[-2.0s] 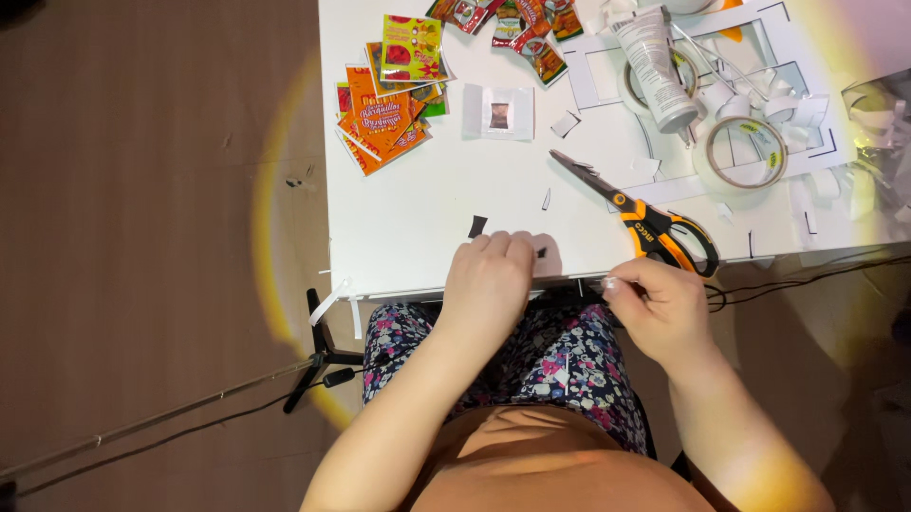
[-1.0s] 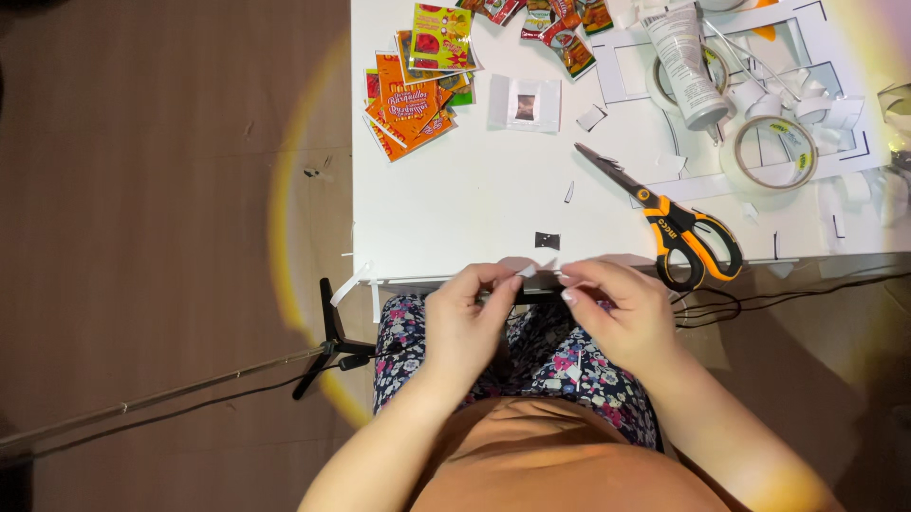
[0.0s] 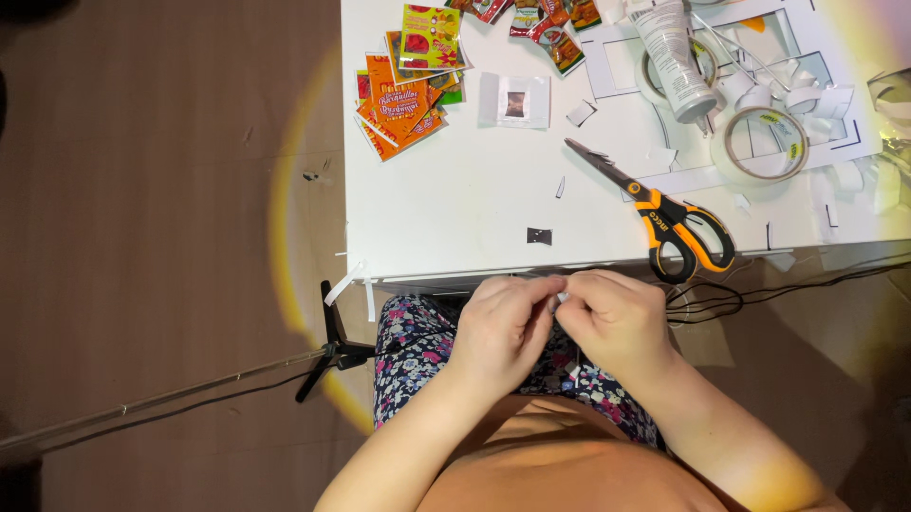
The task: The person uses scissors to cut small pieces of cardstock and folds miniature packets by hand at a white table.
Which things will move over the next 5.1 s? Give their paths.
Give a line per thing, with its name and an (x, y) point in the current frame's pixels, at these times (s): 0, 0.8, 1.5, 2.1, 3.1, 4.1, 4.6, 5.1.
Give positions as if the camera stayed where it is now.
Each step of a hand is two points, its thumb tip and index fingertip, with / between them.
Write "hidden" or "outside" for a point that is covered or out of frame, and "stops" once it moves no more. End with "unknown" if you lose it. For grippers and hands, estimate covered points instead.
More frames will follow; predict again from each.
left hand: (552, 300)/(563, 284) (548, 295)/(551, 250) (540, 290)/(550, 258) (542, 292)/(559, 253) (547, 300)/(553, 290) (553, 304)/(556, 296) (555, 300)/(562, 291) (548, 297)/(551, 297)
right hand: (573, 284)/(563, 294) (561, 290)/(559, 297) (554, 294)/(551, 306) (560, 292)/(555, 300) (564, 296)/(565, 287) stops

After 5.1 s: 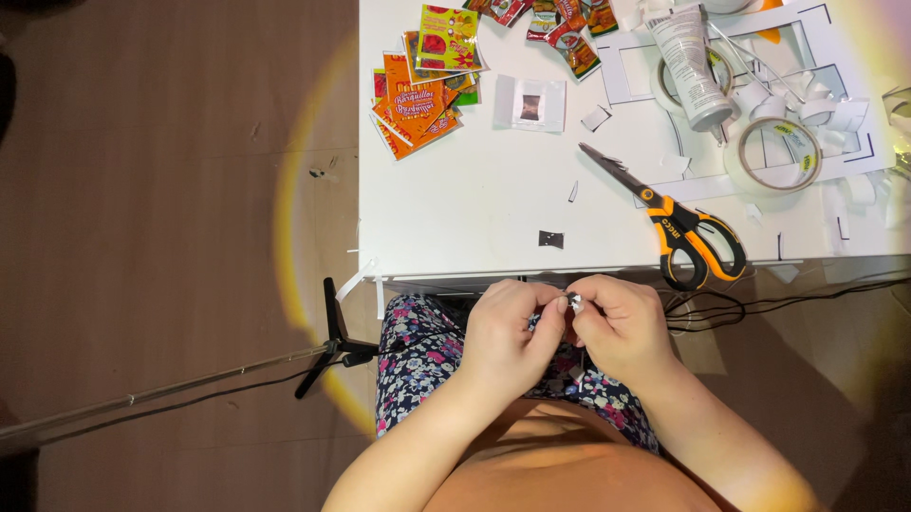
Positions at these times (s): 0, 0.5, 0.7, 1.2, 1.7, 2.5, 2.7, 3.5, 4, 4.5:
small black cardstock piece: (568, 299) (567, 297) (561, 297) (568, 290) (597, 269) (578, 251) (574, 254) (564, 258) (560, 253) (567, 260)
left hand: (558, 299)/(562, 299) (558, 297)/(561, 299) (547, 293)/(551, 298) (565, 294)/(563, 296) (586, 268)/(587, 271) (573, 254)/(573, 258) (570, 256)/(569, 258) (557, 260)/(560, 258) (550, 254)/(550, 254) (561, 254)/(554, 259)
right hand: (578, 300)/(563, 310) (572, 296)/(558, 295) (577, 298)/(559, 303) (577, 288)/(566, 285) (597, 289)/(588, 263) (590, 262)/(578, 249) (586, 262)/(572, 257) (576, 270)/(563, 257) (568, 266)/(565, 246) (588, 265)/(565, 259)

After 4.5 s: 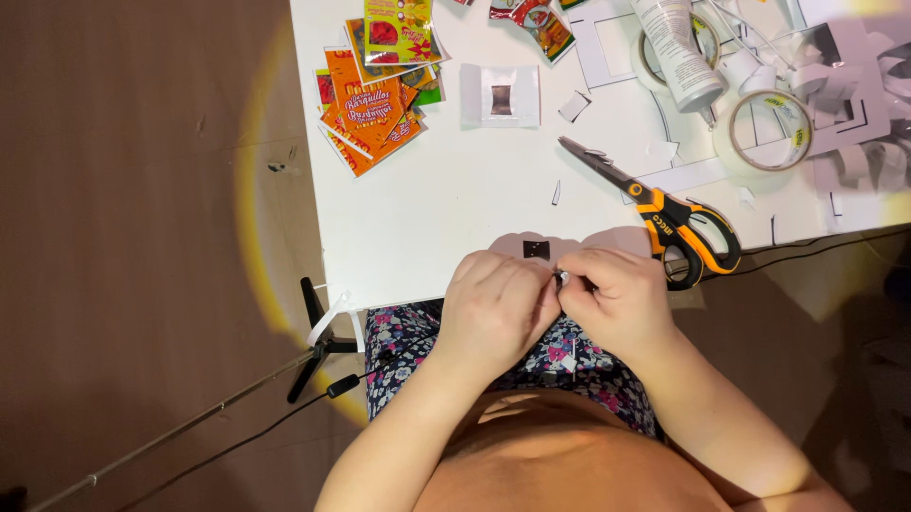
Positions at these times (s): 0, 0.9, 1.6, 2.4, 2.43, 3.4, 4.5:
small black cardstock piece: (558, 277) (569, 263) (552, 274) (474, 228) (471, 227) (477, 222) (477, 222)
left hand: (552, 277)/(545, 281) (556, 262)/(553, 272) (540, 268)/(539, 275) (467, 213)/(452, 216) (463, 212)/(451, 214) (690, 369)/(719, 282) (547, 255)/(547, 252)
right hand: (578, 273)/(554, 270) (597, 258)/(580, 256) (569, 272)/(568, 254) (598, 263)/(612, 275) (600, 264)/(611, 273) (680, 347)/(640, 286) (618, 219)/(617, 206)

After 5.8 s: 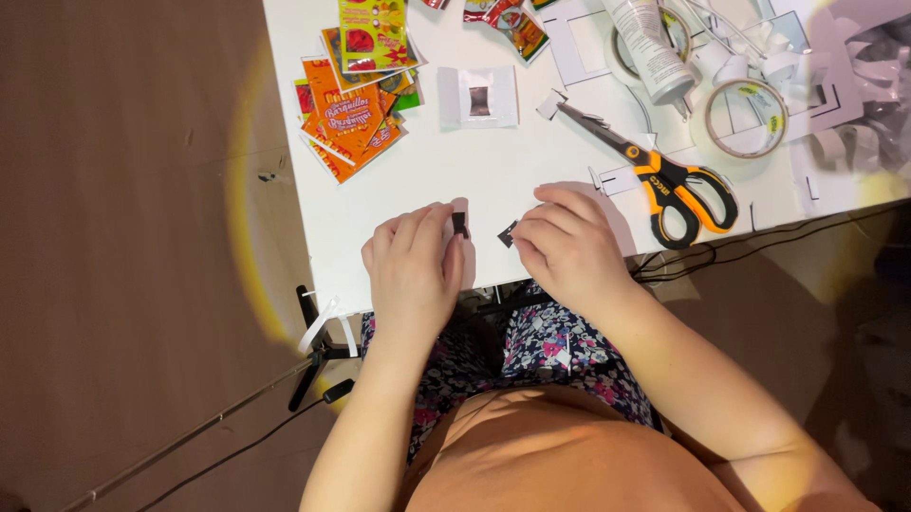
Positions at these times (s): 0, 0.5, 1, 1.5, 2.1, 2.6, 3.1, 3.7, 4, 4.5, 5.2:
small black cardstock piece: (460, 223) (452, 226) (451, 223) (437, 223) (437, 223) (437, 223) (437, 223) (437, 223) (437, 223) (389, 204) (386, 208)
small black cardstock piece with white specks: (508, 235) (461, 222) (510, 235) (456, 225) (456, 225) (456, 225) (456, 225) (456, 225) (438, 220) (406, 210) (403, 213)
yellow-green and red printed packet: (373, 36) (373, 36) (373, 36) (373, 36) (381, 43) (354, 26) (362, 83) (357, 98) stops
yellow and blue printed packet: hidden hidden hidden hidden hidden hidden hidden (368, 224) (486, 279) (560, 221) (537, 265)
left hand: (455, 237)/(449, 210) (458, 234)/(451, 219) (443, 230)/(441, 224) (372, 197)/(368, 186) (374, 80)/(365, 39) (307, 63)/(318, 42) (315, 128)/(344, 87) (401, 268)/(404, 258) (501, 324)/(501, 331) (461, 254)/(441, 227) (516, 267)/(509, 235)
right hand: (519, 233)/(515, 234) (468, 213)/(473, 215) (531, 234)/(531, 225) (527, 196)/(509, 200) (476, 218)/(468, 208) (469, 219)/(465, 212) (469, 221)/(464, 212) (499, 218)/(490, 212) (523, 274)/(523, 233) (591, 235)/(599, 210) (565, 262)/(570, 227)

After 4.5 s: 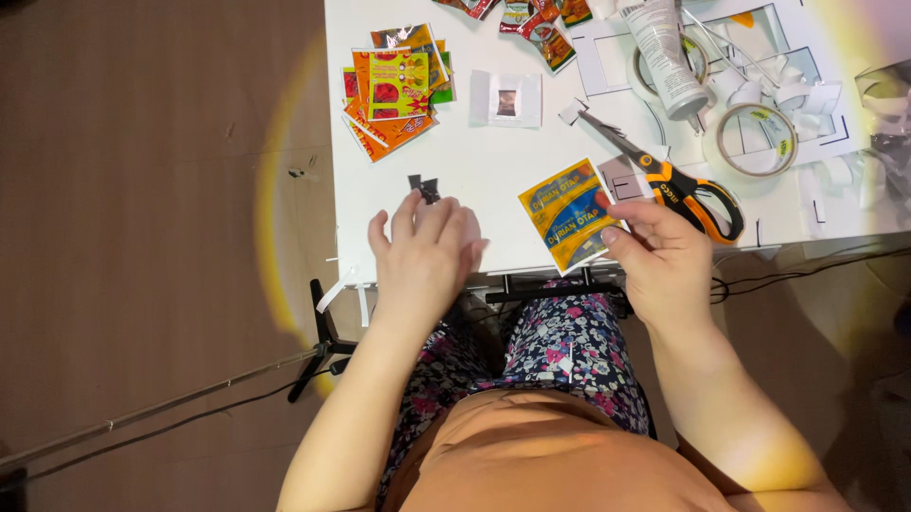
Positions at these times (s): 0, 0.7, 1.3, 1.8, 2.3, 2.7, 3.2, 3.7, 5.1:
yellow and blue printed packet: (572, 215) (547, 253) (552, 221) (540, 234) (536, 284) (536, 285) (529, 261) (535, 226) (531, 228)
left hand: (476, 237)/(461, 210) (527, 249)/(524, 219) (535, 241)/(547, 223) (526, 268)/(535, 240) (519, 276)/(517, 264) (535, 293)/(518, 259) (522, 249)/(504, 216) (535, 232)/(529, 221) (533, 250)/(530, 232)
right hand: (600, 230)/(610, 207) (573, 254)/(582, 222) (580, 232)/(568, 235) (527, 288)/(548, 236) (566, 264)/(560, 258) (545, 314)/(563, 260) (555, 254)/(552, 246) (550, 240)/(552, 233) (558, 239)/(554, 231)

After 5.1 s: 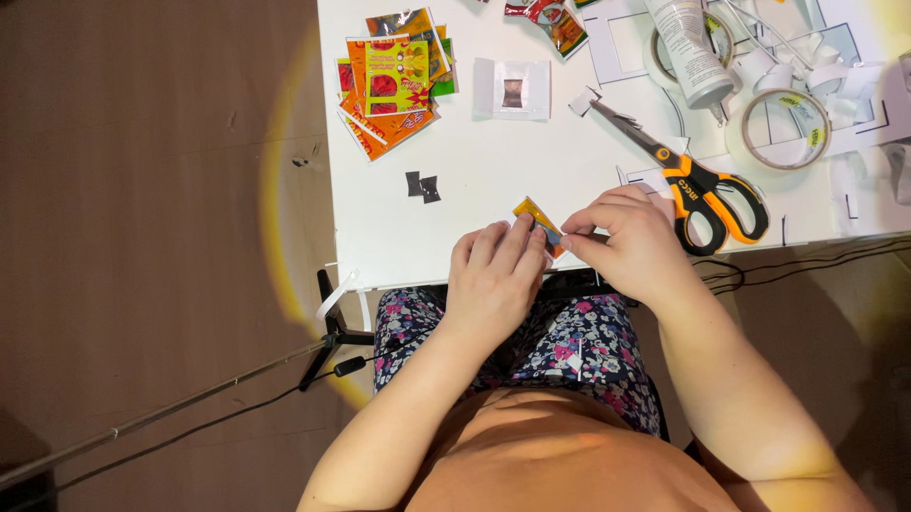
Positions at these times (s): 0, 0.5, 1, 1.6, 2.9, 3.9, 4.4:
yellow and blue printed packet: (539, 229) (539, 230) (540, 230) (538, 231) (542, 237) (540, 223) (575, 230)
left hand: (542, 252)/(539, 233) (543, 256)/(534, 238) (540, 254)/(536, 240) (538, 251)/(534, 238) (512, 256)/(526, 215) (521, 241)/(516, 237) (558, 268)/(564, 240)
right hand: (568, 240)/(565, 231) (567, 241)/(568, 232) (547, 214)/(550, 206) (551, 225)/(559, 220) (579, 254)/(577, 231) (577, 223)/(592, 205) (605, 228)/(603, 210)

